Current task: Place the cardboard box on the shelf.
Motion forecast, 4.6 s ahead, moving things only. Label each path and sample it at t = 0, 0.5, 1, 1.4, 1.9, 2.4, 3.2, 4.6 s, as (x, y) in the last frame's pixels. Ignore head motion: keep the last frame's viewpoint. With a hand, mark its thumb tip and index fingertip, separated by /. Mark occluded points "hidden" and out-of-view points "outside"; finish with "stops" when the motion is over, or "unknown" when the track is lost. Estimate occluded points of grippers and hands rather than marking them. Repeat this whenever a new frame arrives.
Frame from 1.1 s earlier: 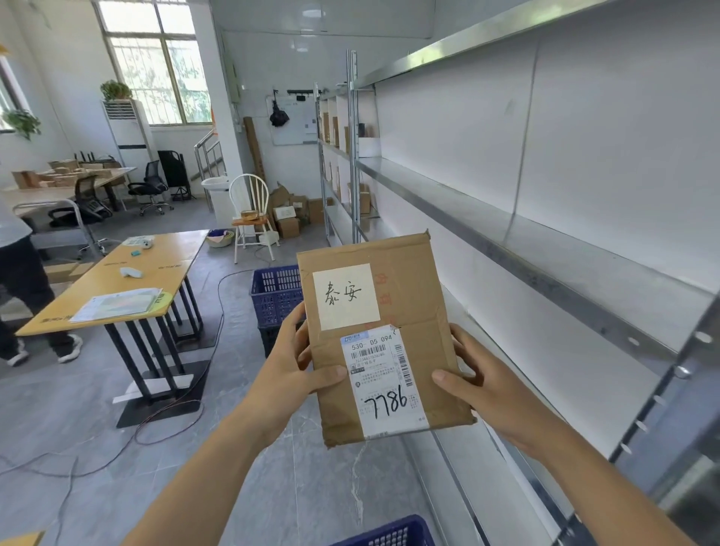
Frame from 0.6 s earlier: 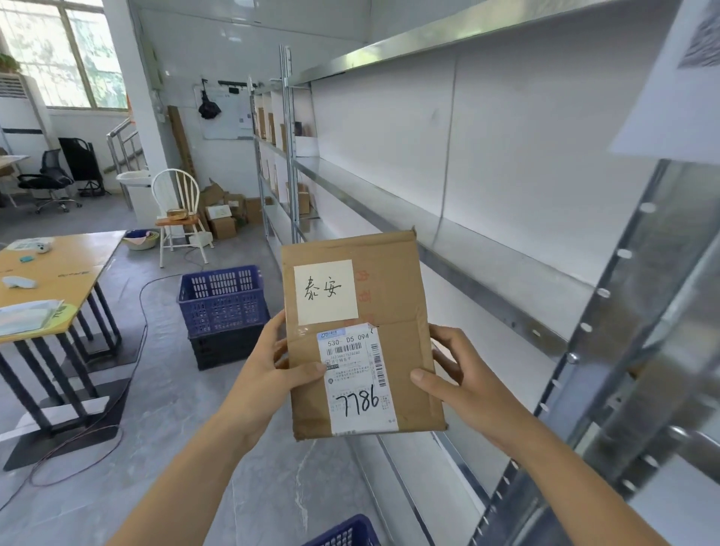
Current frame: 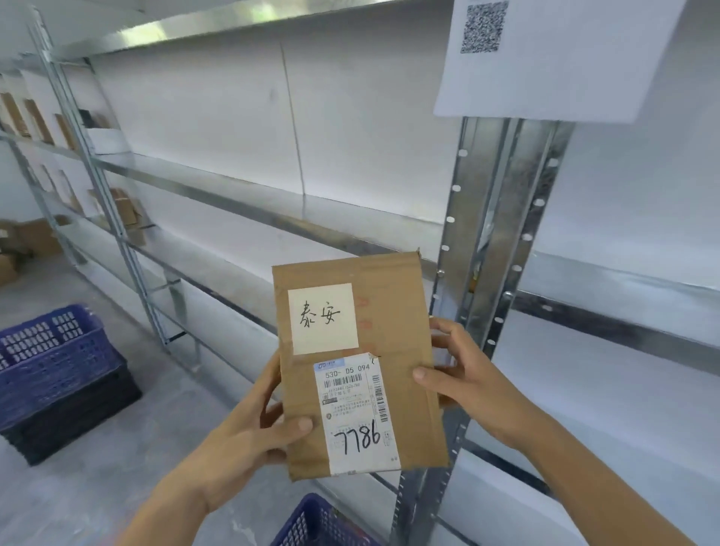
cardboard box with handwritten note and label marked 7786: (359, 366) (617, 489) hidden hidden hidden hidden hidden hidden
left hand: (314, 424)/(297, 344) outside/(518, 422) outside unknown
right hand: (411, 370)/(417, 324) (710, 521)/outside unknown

